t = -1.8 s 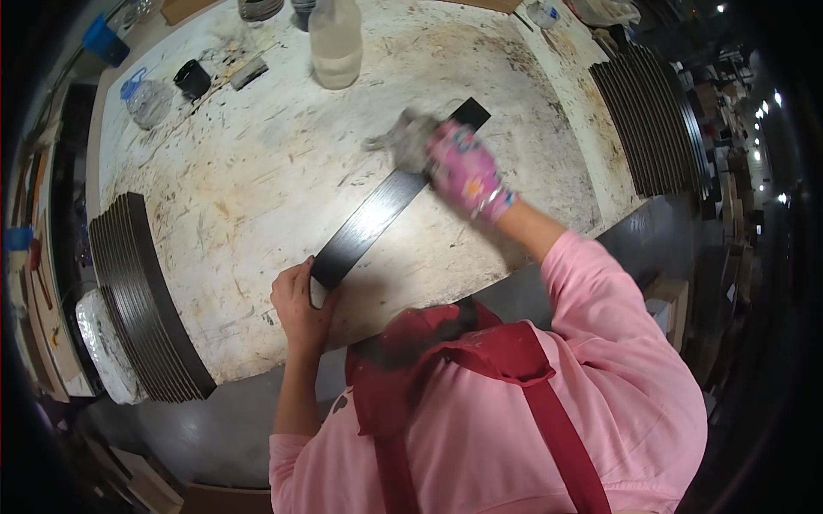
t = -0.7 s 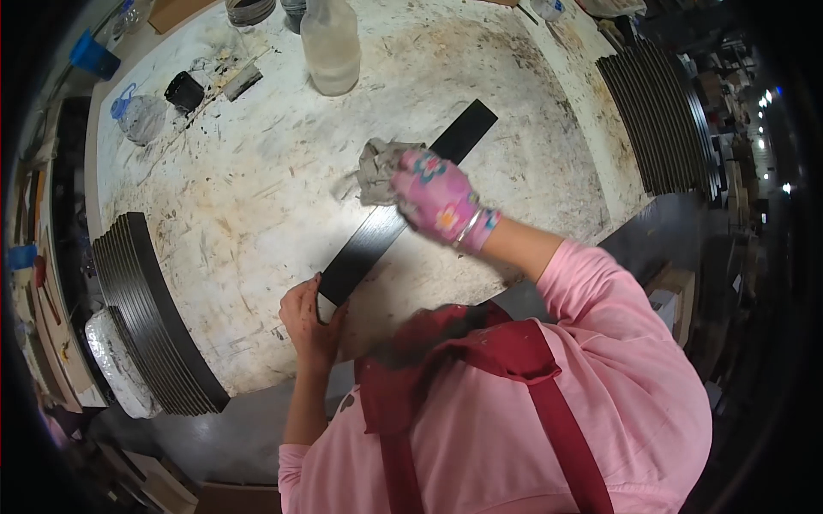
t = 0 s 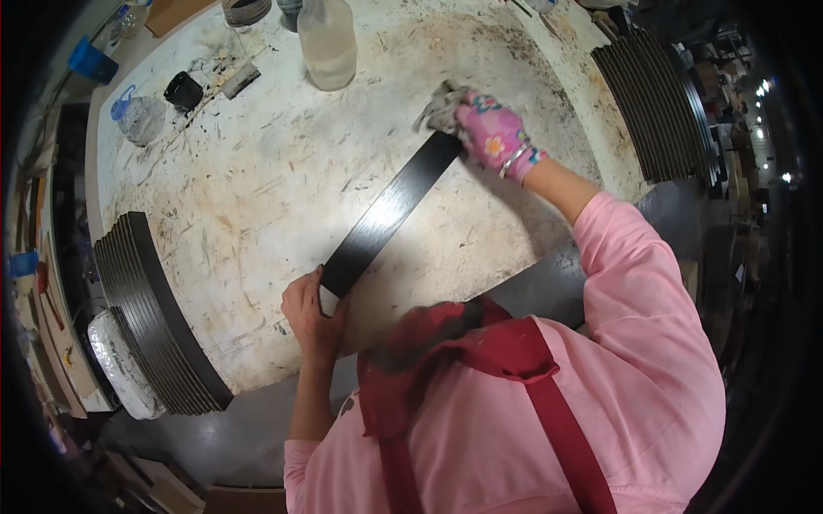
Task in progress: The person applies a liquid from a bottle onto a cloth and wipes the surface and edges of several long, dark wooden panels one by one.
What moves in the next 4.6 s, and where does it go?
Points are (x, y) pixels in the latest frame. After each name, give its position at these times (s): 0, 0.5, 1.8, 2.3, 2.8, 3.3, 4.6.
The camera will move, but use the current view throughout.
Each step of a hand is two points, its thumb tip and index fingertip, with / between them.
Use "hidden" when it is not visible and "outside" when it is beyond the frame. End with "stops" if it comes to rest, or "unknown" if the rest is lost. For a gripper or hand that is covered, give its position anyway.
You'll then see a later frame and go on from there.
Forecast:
dirty grey cloth: (445, 108) (520, 92) (459, 71) (531, 74) (442, 100) (482, 73) (443, 73)
left hand: (343, 301)/(321, 269) (347, 298)/(322, 268) (329, 286)/(320, 273) (331, 285)/(323, 276) (331, 290)/(322, 281) (332, 290)/(324, 281) (341, 286)/(334, 280)
right hand: (471, 138)/(466, 123) (513, 98)/(511, 87) (461, 93)/(461, 73) (531, 81)/(533, 67) (464, 116)/(463, 96) (496, 86)/(495, 70) (458, 95)/(458, 76)

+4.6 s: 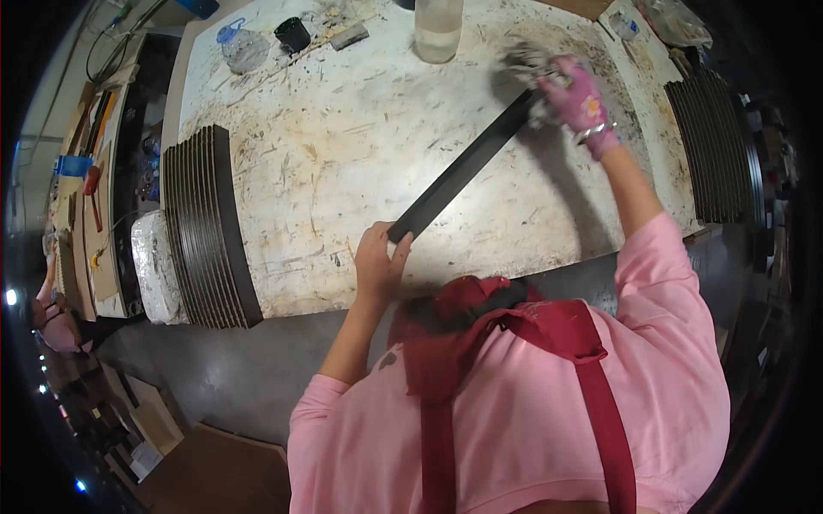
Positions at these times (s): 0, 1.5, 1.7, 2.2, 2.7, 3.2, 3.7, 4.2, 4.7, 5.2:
dirty grey cloth: (531, 67) (485, 125) (471, 120) (512, 110) (605, 92) (576, 134) (546, 153) (535, 164) (586, 151) (457, 158)
long dark wooden panel: (468, 163) (472, 174) (473, 170) (486, 165) (485, 162) (485, 162) (485, 162) (485, 162) (485, 162) (503, 146)
clear bottle with white cap: (437, 26) (437, 26) (437, 26) (437, 26) (437, 26) (430, 11) (447, 102) (456, 118) (412, 40) (423, 37)
left hand: (405, 235)/(400, 228) (413, 231)/(421, 232) (410, 237)/(418, 237) (409, 236)/(415, 237) (394, 231)/(378, 203) (458, 23)/outside (443, 112)/(489, 85) (446, 122)/(487, 93) (433, 53)/(387, 16) (421, 260)/(407, 222)
right hand: (542, 88)/(544, 72) (505, 151)/(500, 141) (493, 147)/(488, 133) (522, 143)/(517, 127) (611, 95)/(606, 88) (603, 146)/(580, 127) (567, 152)/(542, 136) (551, 156)/(524, 144) (585, 181)/(584, 158) (480, 177)/(470, 161)

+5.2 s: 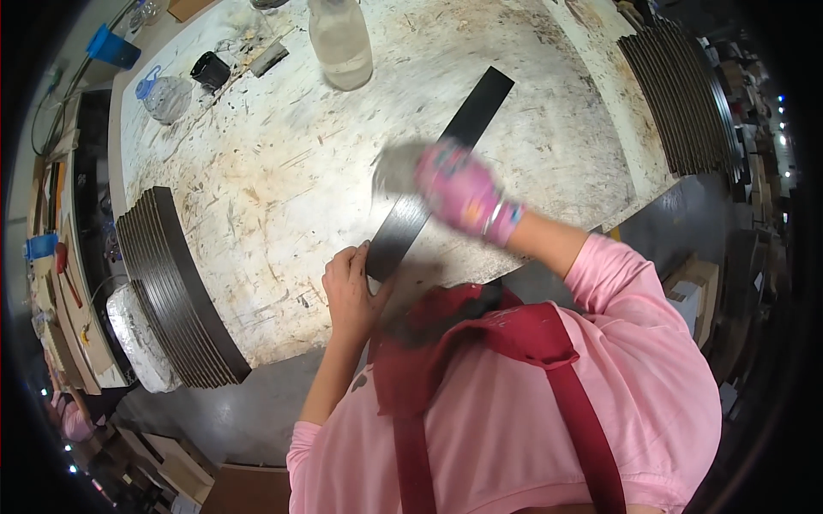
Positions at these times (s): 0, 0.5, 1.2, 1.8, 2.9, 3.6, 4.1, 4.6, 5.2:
dirty grey cloth: (403, 168) (452, 98) (444, 143) (485, 126) (458, 79) (446, 67) (495, 112) (488, 160) (488, 160)
long dark wooden panel: (450, 144) (437, 171) (428, 182) (412, 166) (409, 158) (380, 174) (393, 151) (465, 93) (733, 94)
left hand: (387, 280)/(364, 245) (385, 272)/(365, 240) (390, 278)/(356, 232) (356, 253)/(348, 236) (369, 262)/(355, 236) (334, 290)/(334, 276) (335, 299)/(333, 276) (403, 242)/(390, 215) (521, 164)/(532, 134)
right hand: (431, 183)/(417, 168) (459, 124)/(454, 113) (453, 177)/(441, 160) (480, 113)/(475, 103) (463, 97)/(460, 80) (447, 90)/(444, 74) (502, 109)/(506, 96) (499, 162)/(530, 91) (717, 136)/(734, 119)

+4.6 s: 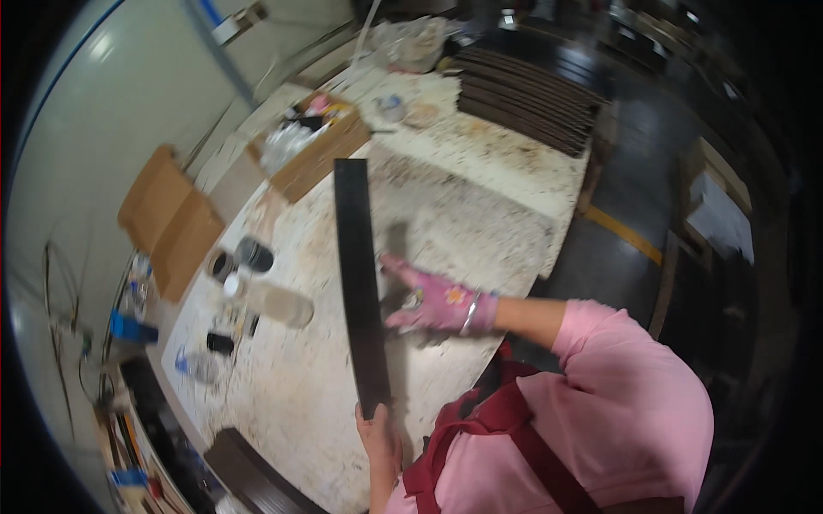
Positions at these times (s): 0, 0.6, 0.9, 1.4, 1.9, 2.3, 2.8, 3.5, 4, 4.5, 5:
dirty grey cloth: (401, 308) (401, 308) (401, 308) (401, 308) (401, 308) (401, 308) (400, 323) (432, 268) (350, 346) (353, 326) (428, 205)
long dark wooden panel: (360, 289) (530, 51) (562, 22) (540, 34) (563, 43) hidden hidden hidden hidden hidden hidden
long dark wooden panel: (267, 475) (267, 475) (267, 475) (267, 475) (267, 475) (267, 475) (267, 475) (365, 375) (362, 369) (363, 361) (356, 353)
left hand: (384, 403)/(372, 389) (426, 304)/(415, 282) (354, 346)/(344, 336) (360, 361)/(356, 358) (294, 447)/(286, 451) outside (318, 508)/(304, 513) (357, 417)/(355, 411) (388, 422)/(339, 416) (383, 424)/(351, 413) (370, 424)/(351, 413)
right hand: (393, 327)/(389, 259) (553, 103)/(555, 63) (583, 50)/(584, 30) (566, 58)/(563, 38) (467, 164)/(450, 148) (453, 233)/(439, 210) (412, 315)/(394, 281) (445, 257)/(431, 236) (373, 345)/(368, 324) (374, 334)/(368, 315) (421, 186)/(429, 173)

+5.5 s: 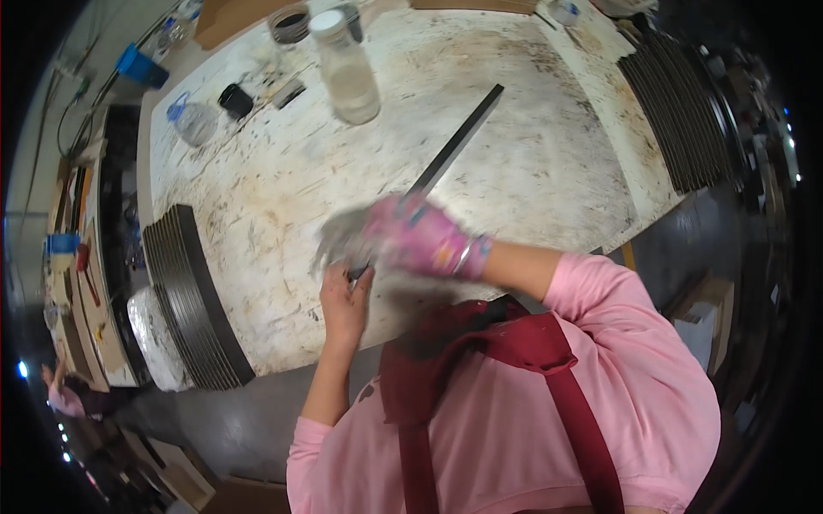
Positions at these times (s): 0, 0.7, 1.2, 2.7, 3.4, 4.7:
dirty grey cloth: (347, 236) (411, 139) (364, 226) (567, 126) stops
long dark wooden panel: (428, 177) (412, 178) (422, 168) (445, 173) (528, 156) (523, 155)
left hand: (367, 277)/(359, 260) (369, 254)/(360, 248) (367, 261)/(372, 255) (341, 296)/(343, 271) (477, 195)/(480, 190) (504, 49)/(514, 57)
right hand: (386, 248)/(371, 231) (450, 153)/(429, 138) (406, 250)/(388, 223) (426, 202)/(427, 175) (533, 152)/(520, 134) (522, 167)/(512, 155)

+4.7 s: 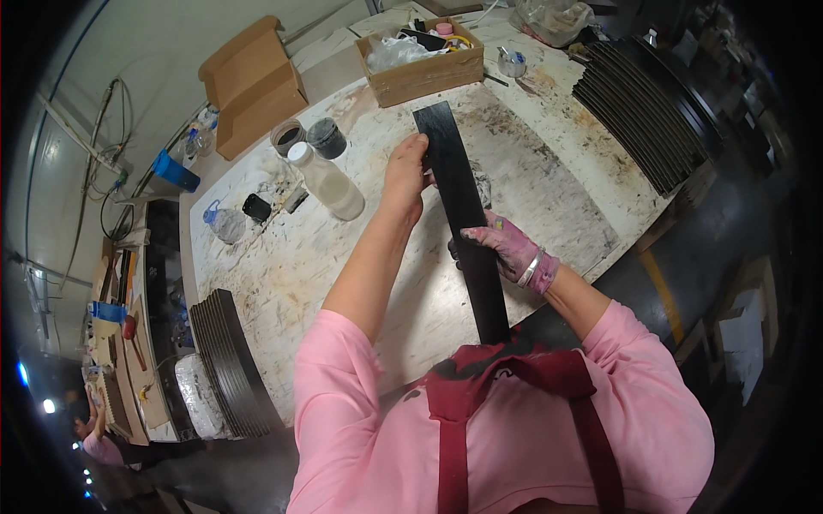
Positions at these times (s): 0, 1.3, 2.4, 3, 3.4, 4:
long dark wooden panel: (465, 218) (463, 219) (449, 230) stops
left hand: (424, 137)/(436, 140) (405, 153)/(419, 158) (394, 152)/(400, 147) (390, 152)/(394, 152) (386, 153)/(391, 155) (393, 162)/(393, 155)
right hand: (464, 230)/(459, 221) (458, 214)/(450, 216) (450, 242)/(444, 235) stops

